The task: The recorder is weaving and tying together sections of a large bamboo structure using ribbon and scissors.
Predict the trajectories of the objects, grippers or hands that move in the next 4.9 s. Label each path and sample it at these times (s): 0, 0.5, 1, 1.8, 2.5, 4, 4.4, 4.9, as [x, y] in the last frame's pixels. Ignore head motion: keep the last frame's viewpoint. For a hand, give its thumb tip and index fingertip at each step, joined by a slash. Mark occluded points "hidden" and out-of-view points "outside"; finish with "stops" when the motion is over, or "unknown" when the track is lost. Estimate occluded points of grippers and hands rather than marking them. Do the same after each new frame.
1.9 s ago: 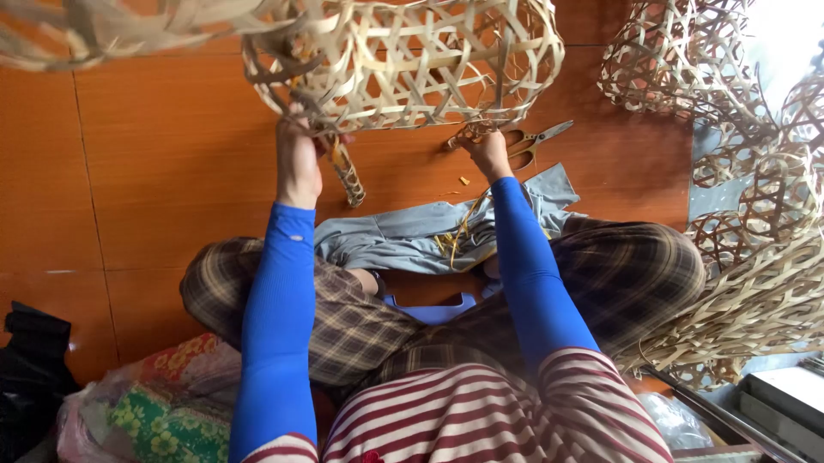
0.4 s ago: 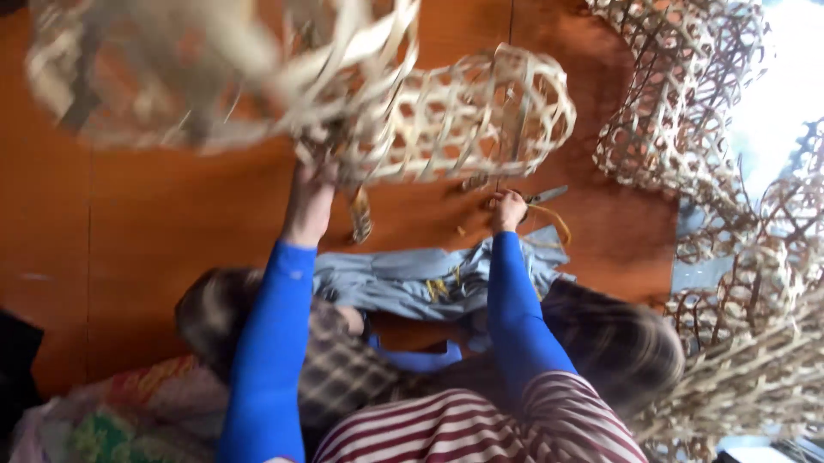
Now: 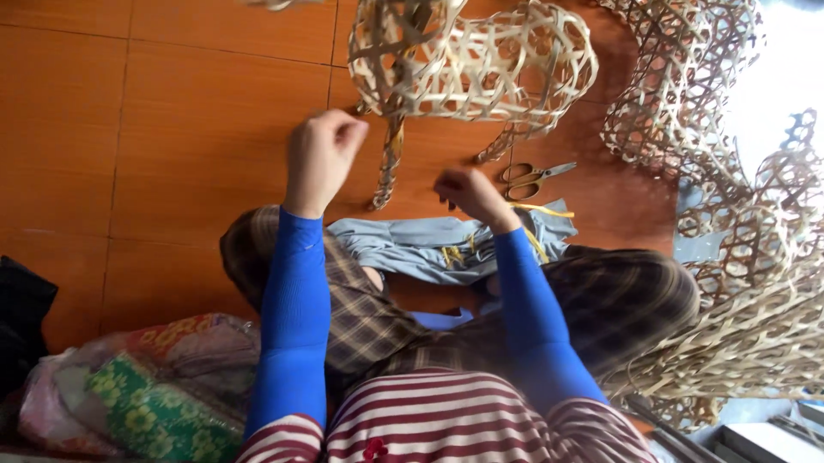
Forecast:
woven bamboo animal frame: [438, 58] [438, 58] [447, 38] [442, 33] [424, 40] [427, 31] [430, 37] [422, 36]
long yellow ribbon: [538, 210] [532, 208] [492, 65] [486, 226] [455, 199] [414, 92] [437, 101] [447, 113]
left hand: [365, 124]/[357, 120] [417, 159]/[417, 157] [430, 66]/[424, 39] [437, 87]/[445, 84] [407, 70]/[406, 21] [400, 97]/[409, 115] [446, 133]/[442, 127] [439, 116]/[440, 108]
right hand: [437, 190]/[438, 193] [434, 170]/[438, 163] [504, 90]/[510, 103] [465, 77]/[463, 71] [442, 103]/[422, 71] [453, 81]/[455, 62] [442, 100]/[452, 63] [449, 137]/[467, 76]

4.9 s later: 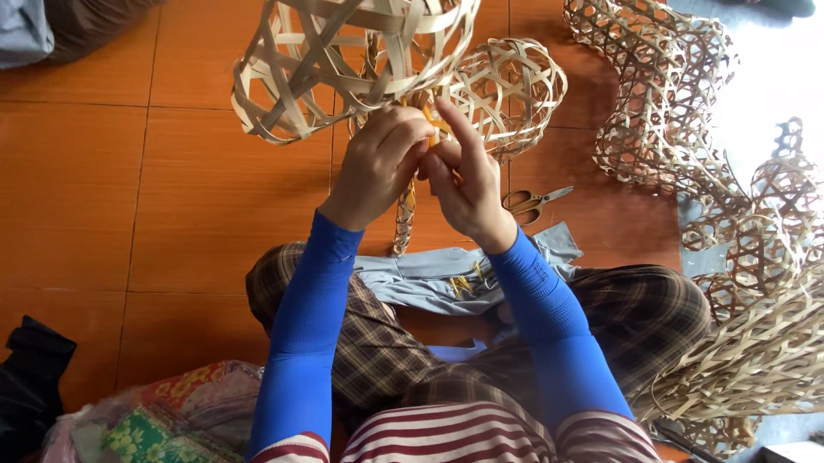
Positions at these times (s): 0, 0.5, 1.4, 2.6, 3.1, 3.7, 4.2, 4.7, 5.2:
long yellow ribbon: [433, 132] [433, 202] [435, 194] [439, 192] [441, 214] [430, 220] [422, 217] [419, 233] [435, 201]
left hand: [427, 137]/[427, 130] [426, 147]/[421, 139] [425, 143]/[422, 139] [424, 137]/[422, 133] [432, 162]/[425, 153] [419, 135]/[417, 124] [434, 159]/[430, 144] [414, 146]/[416, 136] [412, 129]/[408, 125]
right hand: [437, 156]/[448, 101] [437, 103]/[442, 102] [434, 115]/[432, 106] [469, 141]/[459, 118] [439, 163]/[437, 154] [432, 131]/[435, 125] [456, 111]/[460, 122] [428, 147]/[437, 143] [419, 149]/[426, 142]

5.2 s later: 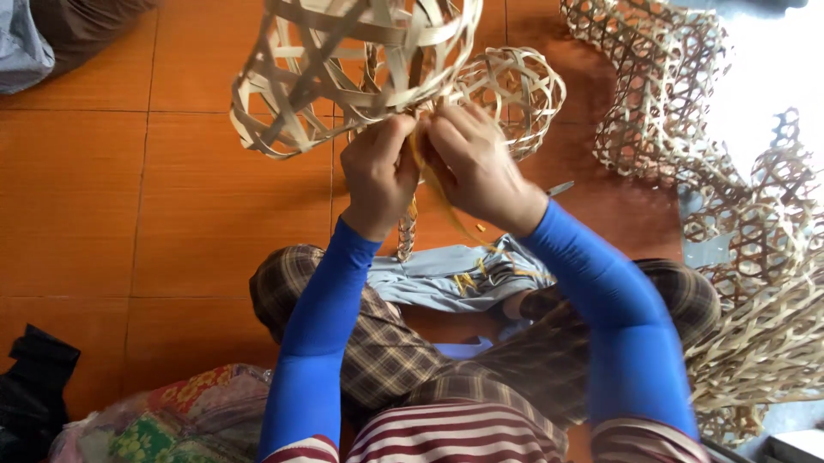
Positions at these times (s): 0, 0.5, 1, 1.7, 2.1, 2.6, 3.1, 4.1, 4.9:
woven bamboo animal frame: [402, 75] [408, 74] [408, 74] [408, 74] [408, 74] [405, 73] [411, 98] [385, 87] [399, 89]
gold-handled scissors: [552, 192] [552, 192] [552, 192] [552, 192] [552, 192] [552, 192] [552, 192] [537, 199] [526, 209]
long yellow ribbon: [442, 199] [473, 182] [517, 181] [503, 177] [509, 166] [525, 185] [534, 165] [405, 177] [424, 221]
left hand: [417, 129]/[414, 125] [420, 146]/[424, 131] [416, 137]/[420, 123] [406, 138]/[398, 116] [399, 123]/[392, 111] [405, 123]/[392, 111] [408, 131]/[406, 133] [384, 139]/[377, 144] [398, 136]/[391, 132]
right hand: [425, 148]/[432, 142] [455, 175]/[440, 181] [433, 136]/[434, 123] [425, 137]/[421, 121] [421, 139]/[417, 109] [415, 126]/[407, 111] [440, 119]/[439, 113] [507, 204]/[515, 198] [535, 191]/[529, 194]

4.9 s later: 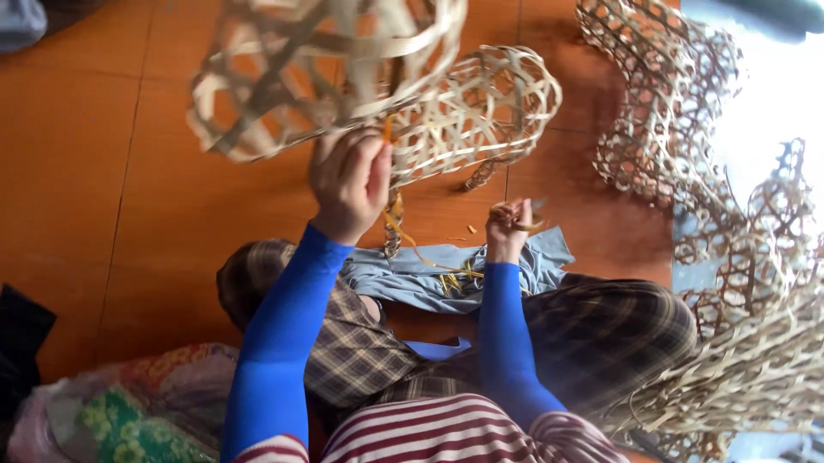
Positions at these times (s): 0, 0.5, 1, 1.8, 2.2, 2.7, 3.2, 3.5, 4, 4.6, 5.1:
woven bamboo animal frame: [393, 90] [398, 92] [408, 94] [416, 111] [416, 111] [416, 111] [410, 110] [410, 111] [407, 110] [411, 103] [413, 103]
gold-handled scissors: [519, 217] [442, 218] [411, 184] [466, 227] [474, 204] stops
long yellow ribbon: [407, 239] [389, 273] [415, 282] [383, 301] [436, 284] [423, 190] [417, 183] [414, 181] [404, 179] stops
left hand: [387, 143]/[379, 139] [388, 154]/[382, 147] [400, 150]/[393, 142] [403, 229]/[401, 226] [401, 225]/[397, 220] [379, 160]/[367, 147] [393, 157]/[398, 145] [390, 156]/[393, 155] [386, 155]/[386, 149] [388, 157]/[398, 157] [390, 159]/[396, 159]
right hand: [530, 200]/[524, 202] [470, 254]/[425, 207] [452, 172]/[405, 189] [441, 237]/[443, 230] [417, 237]/[420, 234] [435, 206]/[444, 212] [428, 196]/[435, 201] [424, 189]/[432, 195] [414, 184]/[422, 189] [418, 177]/[421, 182] [413, 177]/[417, 180]

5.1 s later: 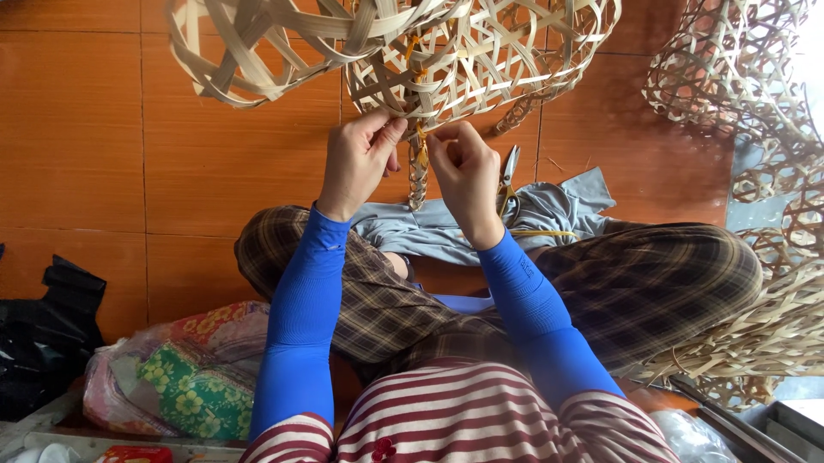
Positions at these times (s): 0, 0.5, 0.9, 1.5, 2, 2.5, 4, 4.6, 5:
woven bamboo animal frame: [427, 49] [426, 48] [427, 47] [430, 39] [433, 27] [435, 22] [448, 17] [438, 30] [438, 30]
long yellow ribbon: [424, 138] [423, 137] [421, 132] [519, 242] [505, 206] [501, 207] [425, 146] [430, 167] [431, 190]
left hand: [405, 119]/[413, 118] [405, 121]/[412, 119] [406, 121]/[414, 121] [406, 129]/[413, 127] [404, 130]/[420, 119] [406, 118]/[420, 121] [420, 167]/[411, 165] [431, 156]/[432, 150] [429, 153]/[430, 146]
right hand: [433, 138]/[439, 141] [427, 135]/[436, 139] [424, 143]/[426, 133] [427, 130]/[450, 109] [430, 132]/[423, 116] [423, 131]/[419, 128] [445, 126]/[438, 118] [433, 192]/[432, 148] [448, 151]/[441, 140]

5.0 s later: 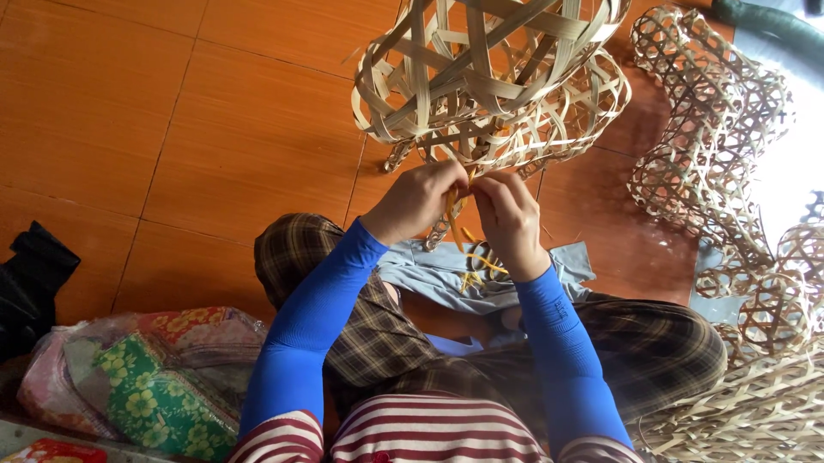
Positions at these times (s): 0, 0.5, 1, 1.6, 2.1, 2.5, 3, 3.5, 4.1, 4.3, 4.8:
long yellow ribbon: [455, 219] [464, 227] [455, 227] [448, 223] [453, 205] [455, 181] [523, 229] [522, 216] [520, 212] [526, 219] [541, 215]
left hand: [457, 187]/[460, 181] [471, 185]/[473, 181] [432, 174]/[435, 173] [448, 187]/[452, 182] [452, 178]/[454, 167] [447, 170]/[451, 162] [453, 171]/[458, 164] [461, 157]/[459, 148] [450, 158]/[451, 141] [447, 161]/[445, 149] [450, 165]/[447, 160]
right hand: [477, 188]/[475, 177] [479, 185]/[478, 172] [486, 174]/[490, 176] [475, 178]/[476, 180] [461, 182]/[468, 176] [451, 190]/[455, 188] [472, 175]/[471, 158] [464, 167]/[467, 157] [459, 169]/[460, 155] [456, 167]/[453, 158] [482, 154]/[483, 157]

